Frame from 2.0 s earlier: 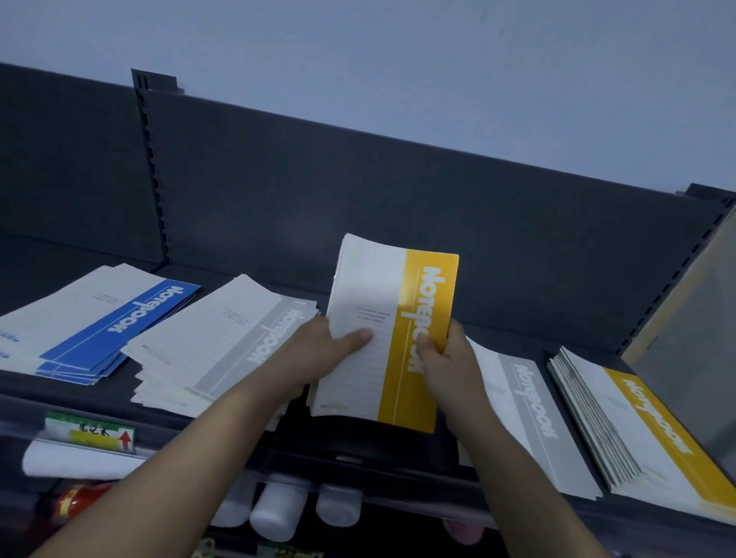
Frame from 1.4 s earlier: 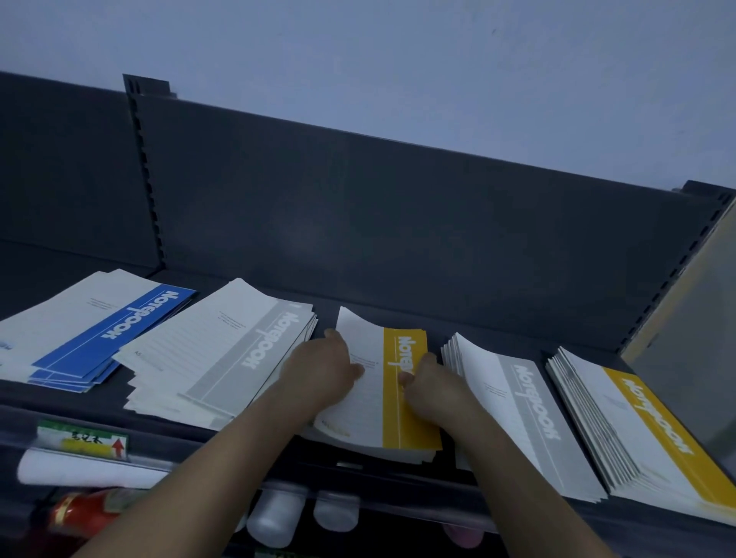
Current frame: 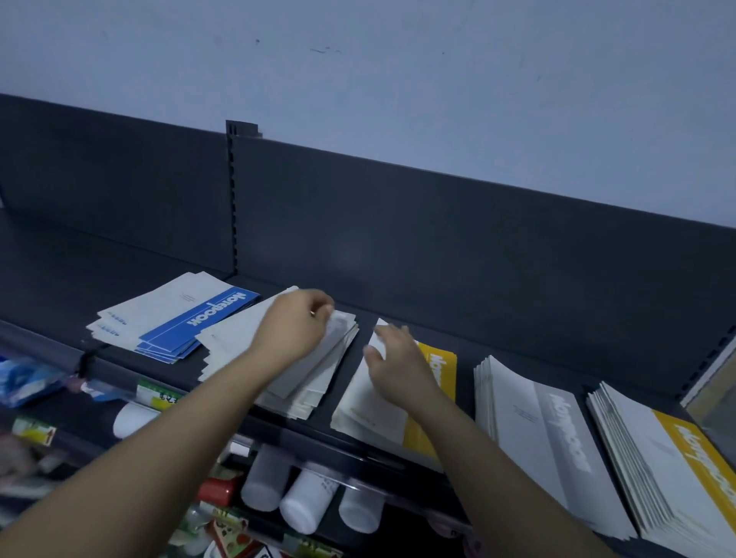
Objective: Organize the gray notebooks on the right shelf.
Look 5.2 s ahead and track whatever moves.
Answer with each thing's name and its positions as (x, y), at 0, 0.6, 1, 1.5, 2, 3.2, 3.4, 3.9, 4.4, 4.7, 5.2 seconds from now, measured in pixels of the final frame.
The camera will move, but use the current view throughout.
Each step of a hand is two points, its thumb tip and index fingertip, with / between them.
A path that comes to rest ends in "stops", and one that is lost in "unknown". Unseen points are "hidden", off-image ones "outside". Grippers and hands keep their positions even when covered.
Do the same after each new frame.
stack of gray-striped notebooks: (282, 354) (279, 349) (278, 348) (278, 291) (249, 297) (253, 293) (256, 294) (278, 302) (273, 317) (278, 345) (275, 350)
left hand: (326, 303)/(331, 304) (271, 321)/(259, 325) (276, 329)/(269, 339) (257, 309)/(255, 278) (242, 305)/(266, 272) (261, 309)/(269, 256) (252, 308)/(274, 272) (269, 340)/(276, 298) (269, 280)/(273, 318) (278, 321)/(274, 326) (273, 322)/(273, 324)
right hand: (370, 342)/(376, 326) (305, 339)/(333, 324) (307, 341)/(331, 325) (295, 297)/(334, 286) (264, 284)/(311, 281) (255, 291)/(313, 280) (263, 292)/(316, 284) (270, 318)/(315, 309) (280, 307)/(316, 318) (295, 333)/(314, 344) (292, 343)/(337, 339)

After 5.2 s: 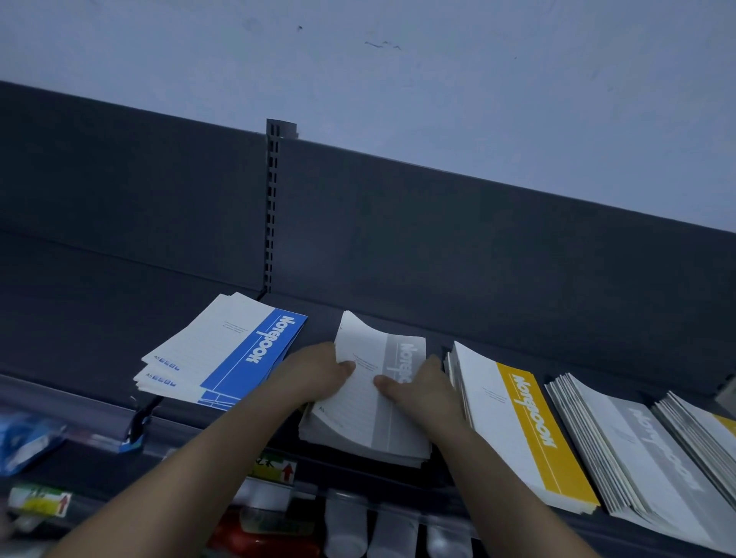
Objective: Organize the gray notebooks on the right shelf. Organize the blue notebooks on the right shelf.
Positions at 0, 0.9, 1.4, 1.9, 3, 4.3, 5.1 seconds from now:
stack of blue-striped notebooks: (222, 350) (216, 352) (226, 349) (204, 297) (187, 301) (227, 353) (213, 356)
left hand: (354, 355)/(344, 353) (228, 334)/(202, 316) (222, 332)/(222, 335) (200, 300)/(202, 266) (201, 317)/(206, 287) (223, 348)/(218, 334) (221, 322)/(214, 305)
right hand: (377, 376)/(416, 366) (229, 337)/(256, 322) (248, 330)/(273, 326) (235, 294)/(259, 286) (204, 270)/(292, 257) (247, 353)/(277, 365) (255, 330)/(284, 324)

